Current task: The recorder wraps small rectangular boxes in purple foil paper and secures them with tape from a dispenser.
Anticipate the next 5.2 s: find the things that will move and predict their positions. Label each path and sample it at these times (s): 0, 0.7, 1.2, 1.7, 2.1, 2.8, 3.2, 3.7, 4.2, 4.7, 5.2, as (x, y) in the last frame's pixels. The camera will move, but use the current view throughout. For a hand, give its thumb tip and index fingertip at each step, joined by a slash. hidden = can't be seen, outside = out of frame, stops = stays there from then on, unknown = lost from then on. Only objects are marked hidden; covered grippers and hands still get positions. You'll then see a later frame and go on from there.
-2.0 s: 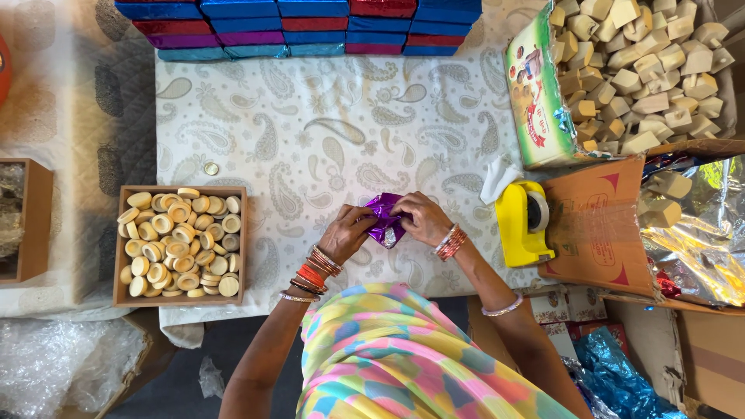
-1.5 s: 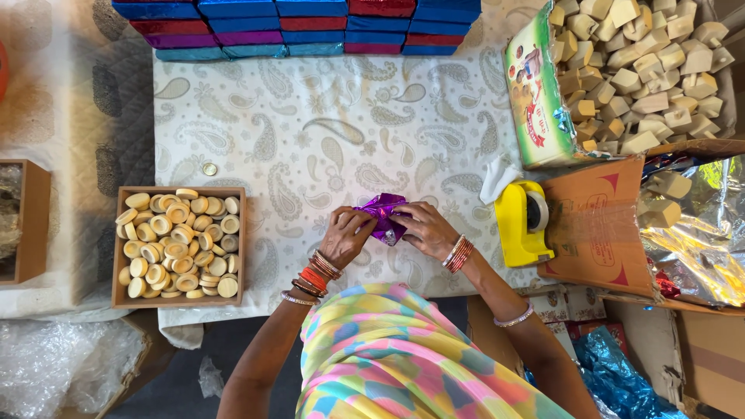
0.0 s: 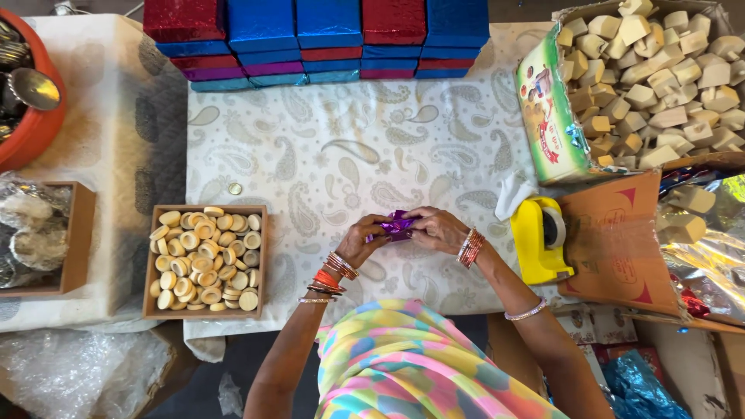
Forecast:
small box wrapped in purple foil: (396, 227) (394, 227) (396, 229) (405, 228) (405, 229) (407, 232) stops
left hand: (387, 241)/(388, 235) (393, 251)/(385, 217) (391, 247)/(386, 229) (398, 231)/(397, 223) (397, 227)/(395, 222) (398, 228)/(397, 223) (398, 229)/(396, 222) (398, 227)/(394, 215) (397, 233)/(396, 219) stops
right hand: (413, 237)/(410, 234) (413, 233)/(410, 218) (414, 234)/(409, 220) (414, 234)/(409, 226) (415, 235)/(415, 225) (415, 233)/(413, 225) (416, 227)/(409, 218) (414, 227)/(410, 210) (409, 226)/(403, 202) (411, 230)/(413, 224) (416, 217)/(415, 216)

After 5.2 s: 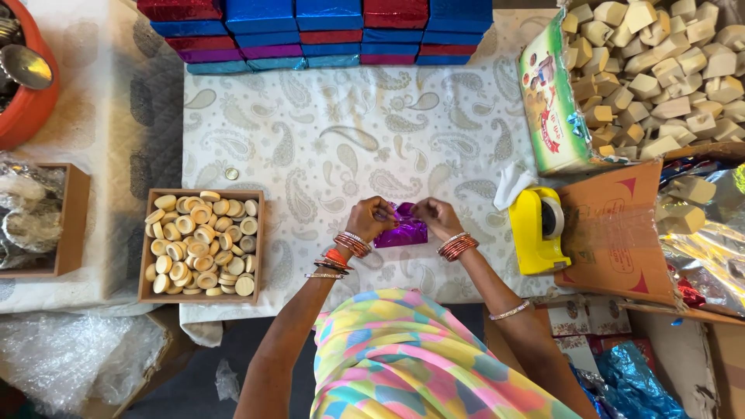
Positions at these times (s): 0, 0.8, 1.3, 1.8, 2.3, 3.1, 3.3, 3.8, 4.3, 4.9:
left hand: (394, 228)/(392, 215) (381, 210)/(378, 199) (388, 240)/(377, 213) (378, 237)/(378, 218) (380, 230)/(385, 217) (378, 235)/(374, 223) (377, 236)/(376, 225) (368, 228)/(380, 219) (372, 229)/(382, 223) (376, 220)/(376, 204)
right hand: (415, 211)/(413, 210) (402, 242)/(398, 216) (402, 238)/(397, 208) (403, 252)/(422, 205) (411, 246)/(427, 206) (419, 247)/(411, 230) (419, 249)/(412, 231) (417, 244)/(412, 231) (431, 236)/(413, 236) (426, 236)/(414, 234)

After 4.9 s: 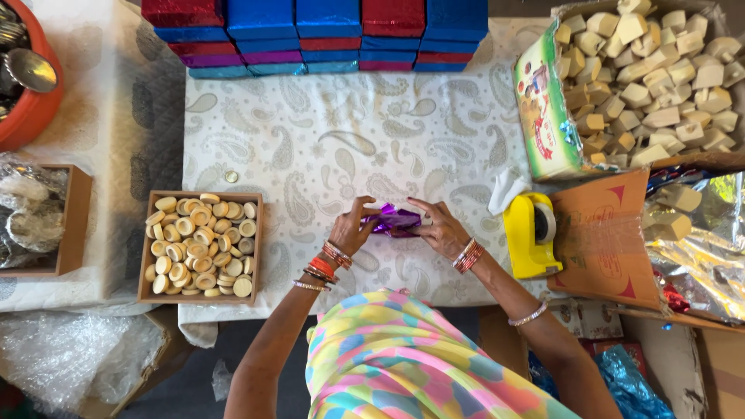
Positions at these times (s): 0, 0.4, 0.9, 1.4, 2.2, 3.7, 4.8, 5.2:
left hand: (375, 220)/(375, 204) (374, 225)/(384, 218) (373, 225)/(382, 222) (369, 234)/(381, 226) (378, 235)/(380, 228) (380, 228)/(377, 225) (380, 227)/(378, 219) (380, 233)/(374, 211)
right hand: (424, 237)/(412, 234) (424, 229)/(413, 223) (422, 230)/(407, 221) (423, 233)/(408, 226) (410, 241)/(403, 227) (408, 231)/(410, 228) (396, 225)/(398, 216) (396, 225)/(398, 217)

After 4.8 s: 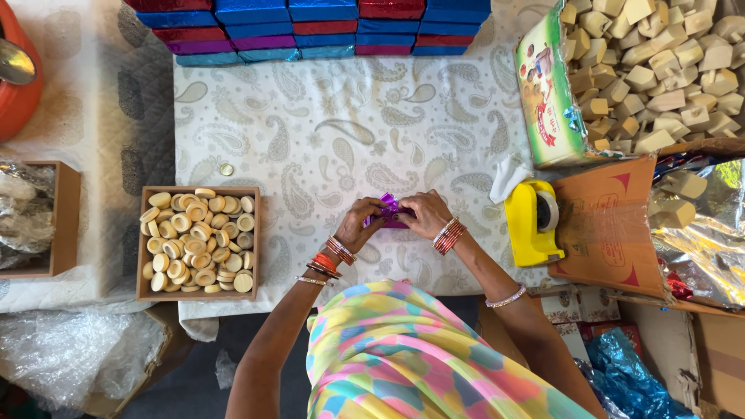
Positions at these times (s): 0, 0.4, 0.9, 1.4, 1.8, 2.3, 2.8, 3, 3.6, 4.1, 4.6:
left hand: (384, 222)/(381, 214) (384, 228)/(377, 205) (390, 225)/(384, 195) (391, 225)/(383, 197) (392, 226)/(383, 201) (389, 233)/(392, 212) (388, 248)/(384, 211) (386, 252)/(389, 213) (386, 243)/(389, 217) (391, 238)/(390, 214) (394, 229)/(390, 206)
right hand: (400, 219)/(402, 210) (400, 219)/(402, 210) (401, 221)/(401, 212) (401, 221)/(399, 213) (401, 215)/(397, 209) (400, 215)/(399, 201) (398, 218)/(399, 204) (399, 219)/(399, 205) (400, 218)/(398, 211) (456, 231)/(458, 223) (574, 261)/(573, 241)

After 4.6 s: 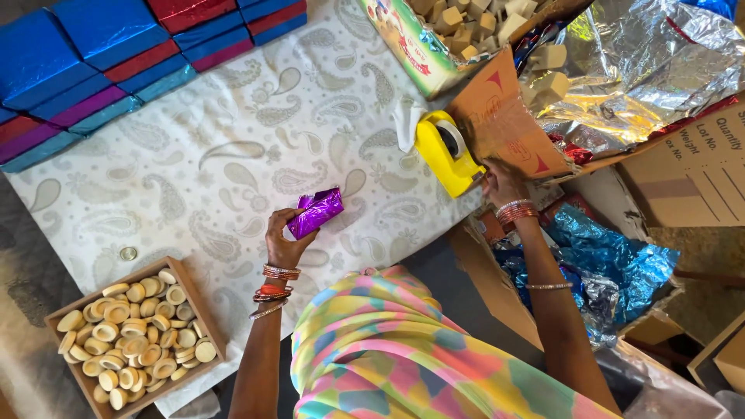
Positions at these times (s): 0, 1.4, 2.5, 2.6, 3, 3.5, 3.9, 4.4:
left hand: (315, 230)/(300, 212) (314, 232)/(300, 212) (313, 232)/(299, 212) (314, 233)/(299, 212) (313, 233)/(299, 213) (313, 232)/(299, 212) (315, 236)/(300, 217) (317, 250)/(304, 229)
right hand: (491, 178)/(483, 160) (481, 181)/(477, 174) (482, 186)/(484, 165) (482, 186)/(484, 164) (483, 183)/(483, 168) (478, 201)/(500, 182) (405, 219)/(407, 210) (323, 221)/(319, 217)

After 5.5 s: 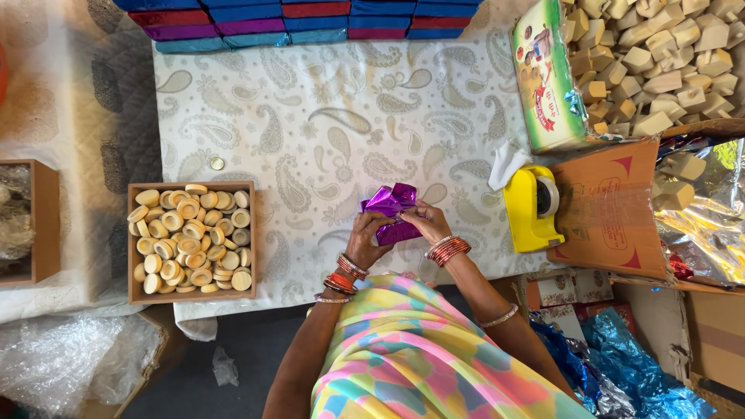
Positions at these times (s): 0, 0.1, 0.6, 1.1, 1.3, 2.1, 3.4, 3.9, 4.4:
small box wrapped in purple foil: (392, 215) (392, 216) (392, 217) (396, 218) (396, 218) (397, 222) (361, 209) (362, 214) (387, 229)
left hand: (392, 244)/(392, 221) (393, 245)/(392, 221) (392, 246)/(393, 222) (392, 247)/(394, 224) (392, 248)/(394, 225) (390, 262)/(383, 236) (327, 209)/(349, 199) (328, 209)/(339, 194) (356, 238)/(355, 224)
right hand: (402, 215)/(402, 215) (402, 216)/(402, 217) (401, 223)/(402, 218) (399, 216)/(419, 183) (408, 202)/(429, 179) (416, 226)/(409, 216) (367, 251)/(368, 218) (375, 247)/(372, 219) (408, 235)/(406, 219)

